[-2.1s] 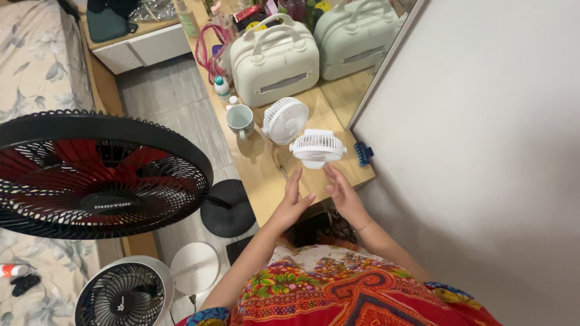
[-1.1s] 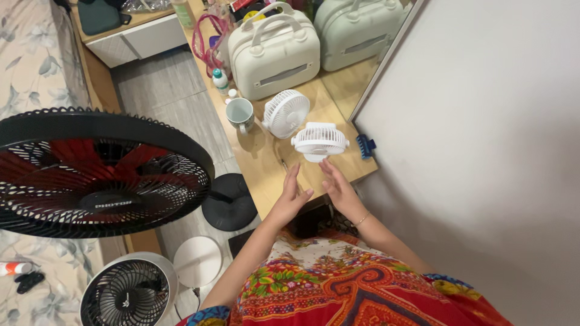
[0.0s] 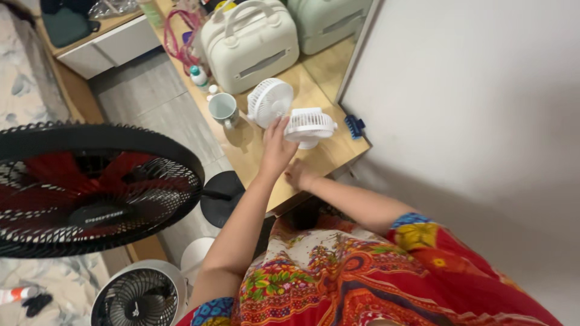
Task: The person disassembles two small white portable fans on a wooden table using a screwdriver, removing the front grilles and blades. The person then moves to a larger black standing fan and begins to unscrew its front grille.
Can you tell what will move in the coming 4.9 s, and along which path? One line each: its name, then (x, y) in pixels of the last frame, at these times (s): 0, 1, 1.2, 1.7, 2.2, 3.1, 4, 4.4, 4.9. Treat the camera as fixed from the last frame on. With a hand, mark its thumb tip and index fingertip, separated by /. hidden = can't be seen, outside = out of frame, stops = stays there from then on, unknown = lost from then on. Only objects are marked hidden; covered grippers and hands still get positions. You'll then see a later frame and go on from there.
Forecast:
small white clip fan: (309, 127) (291, 120) (288, 119) (291, 130) (293, 137) (295, 137) (294, 132) stops
red-handled screwdriver: (287, 173) (321, 115) (320, 114) (324, 113) (332, 120) (326, 122) (316, 122) (317, 122) (313, 120)
left hand: (297, 142)/(286, 118) (280, 127)/(266, 117) (275, 122)/(264, 117) (267, 131)/(283, 132) (281, 138)/(274, 135) (263, 134)/(281, 131) (262, 130)/(287, 130) (262, 133)/(272, 136) (276, 123)/(280, 130)
right hand: (288, 180)/(286, 175) (312, 128)/(313, 105) (307, 124)/(308, 104) (313, 118)/(312, 127) (337, 130)/(331, 121) (330, 126)/(332, 127) (325, 129)/(319, 131) (327, 128)/(320, 130) (322, 126)/(320, 132)

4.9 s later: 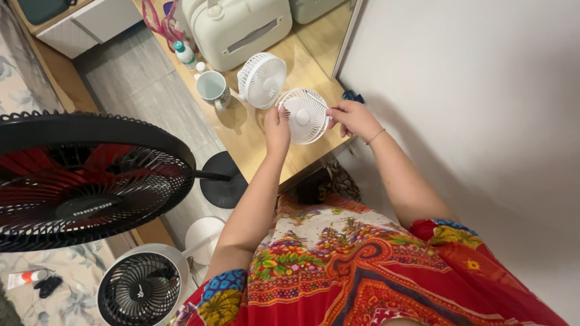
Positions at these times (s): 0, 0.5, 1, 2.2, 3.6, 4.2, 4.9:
small white clip fan: (302, 116) (302, 112) (303, 115) (295, 129) (293, 127) (298, 126) (299, 126)
red-handled screwdriver: (320, 104) (337, 107) (346, 89) (355, 116) (328, 102) stops
round white front grille: (303, 116) (300, 110) (305, 104) (333, 109) stops
left hand: (282, 107)/(285, 115) (275, 105)/(281, 111) (265, 106)/(271, 107) (284, 144)/(286, 136) (282, 140)/(274, 130) (290, 141)/(286, 134) (289, 138)/(283, 137)
right hand: (329, 111)/(327, 116) (329, 111)/(332, 111) (334, 101)/(333, 99) (343, 121)/(348, 123) (299, 137)/(284, 131) (296, 132)/(290, 127) (294, 135)/(292, 129)

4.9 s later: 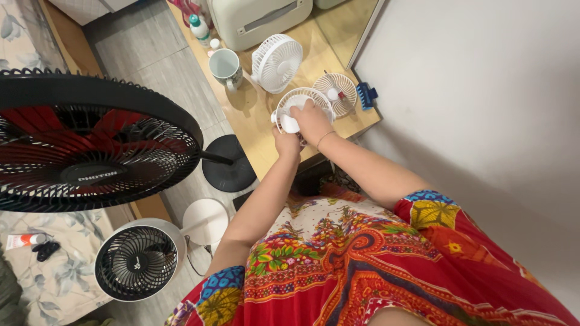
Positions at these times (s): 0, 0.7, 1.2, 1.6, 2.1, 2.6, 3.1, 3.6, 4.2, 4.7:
small white clip fan: (301, 111) (311, 109) (305, 108) (299, 110) (303, 102) (289, 70) (298, 84) (315, 92) (328, 60) (328, 42)
small white clip fan: (276, 62) (276, 62) (276, 62) (276, 62) (276, 62) (276, 62) (276, 62) (276, 62) (274, 60) (278, 76)
white fan blade: (295, 114) (321, 106) (317, 112) (319, 105) (322, 96) (325, 85) (342, 87) (324, 86) (342, 58) (342, 41)
left hand: (291, 124)/(284, 123) (284, 125)/(283, 128) (295, 102)/(312, 102) (293, 96)/(301, 96) (303, 86)/(314, 90) (286, 58)/(300, 61) (292, 81)/(308, 87) (301, 94)/(319, 101) (272, 85)/(236, 74) (278, 110)/(253, 101)
right hand: (296, 120)/(295, 114) (319, 124)/(317, 106) (317, 126)/(310, 102) (307, 120)/(312, 93) (301, 121)/(304, 92) (310, 91)/(325, 74) (344, 83)/(343, 75) (331, 83)/(329, 82) (348, 54)/(344, 58) (349, 39)/(344, 42)

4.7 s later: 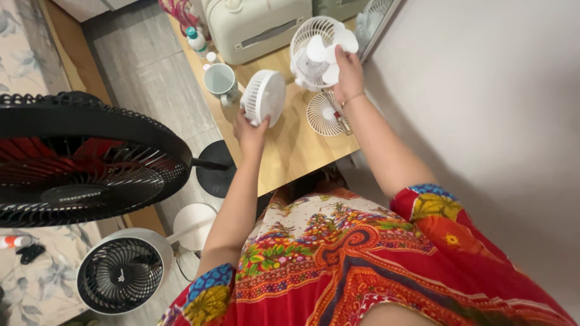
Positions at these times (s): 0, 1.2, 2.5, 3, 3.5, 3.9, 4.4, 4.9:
small white clip fan: (318, 54) (310, 48) (302, 61) stops
small white clip fan: (263, 98) (270, 104) (269, 141) (267, 145) (271, 149) (273, 150) (274, 148) (279, 148)
red-handled screwdriver: (335, 113) (335, 113) (332, 105) (309, 118) (310, 110) (310, 110) (316, 114) (312, 120)
white fan blade: (332, 53) (316, 48) (309, 58) stops
left hand: (269, 119)/(244, 110) (269, 129)/(250, 118) (262, 108)/(247, 90) (272, 108)/(264, 91) (275, 109)/(269, 91) (276, 113)/(274, 94) (282, 114)/(280, 97) (279, 111)/(278, 98)
right hand: (340, 49)/(335, 52) (315, 46)/(325, 49) (334, 115)/(337, 106) (316, 125)/(317, 116) (318, 114)/(320, 110) (319, 109)/(325, 115) (321, 114)/(327, 118) (319, 123)/(331, 127)

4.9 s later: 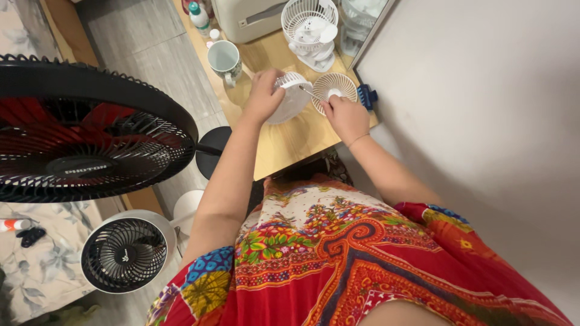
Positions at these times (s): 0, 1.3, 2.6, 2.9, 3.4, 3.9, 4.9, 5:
red-handled screwdriver: (316, 98) (309, 87) (305, 125) (301, 119) (297, 121) (321, 100) (300, 118) (301, 114)
left hand: (282, 89)/(282, 76) (280, 80)/(279, 75) (280, 120)/(266, 114) (278, 117)/(266, 114) (278, 118)/(267, 114) (285, 116)/(276, 114) (285, 117)/(273, 86) (283, 117)/(275, 86)
right hand: (322, 103)/(333, 108) (314, 90)/(318, 96) (309, 132)/(307, 124) (305, 124)/(309, 125) (304, 122)/(315, 130) (324, 89)/(320, 97) (315, 124)/(318, 123) (317, 112)/(318, 114)

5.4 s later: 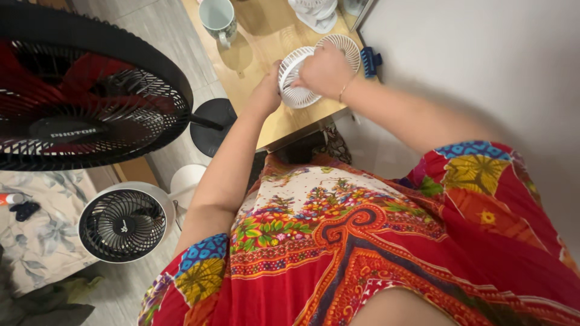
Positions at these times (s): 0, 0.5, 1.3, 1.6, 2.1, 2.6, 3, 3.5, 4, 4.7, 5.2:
small white clip fan: (299, 77) (298, 72) (302, 74) (300, 72) (298, 69) (297, 69) (279, 72) (275, 74) (267, 48) (275, 41) (287, 40)
red-handled screwdriver: (291, 86) (296, 78) (300, 93) (301, 95) (301, 98) (317, 98) (345, 62) (337, 61) (352, 36) (340, 79) (338, 77)
left hand: (278, 90)/(279, 59) (281, 87)/(278, 58) (286, 89)/(278, 58) (288, 92)/(269, 64) (293, 90)/(270, 66) (290, 87)/(271, 66) (267, 98)/(259, 77) (262, 105)/(270, 88) (262, 99)/(267, 85) (265, 78)/(237, 40) (262, 79)/(244, 30)
right hand: (296, 89)/(315, 76) (297, 82)/(320, 78) (305, 94)/(313, 105) (307, 96)/(312, 105) (307, 101)/(311, 119) (319, 87)/(317, 96) (344, 78)/(344, 72) (333, 78)/(335, 62) (353, 53)/(350, 54) (351, 88)/(348, 78) (357, 88)/(354, 76)

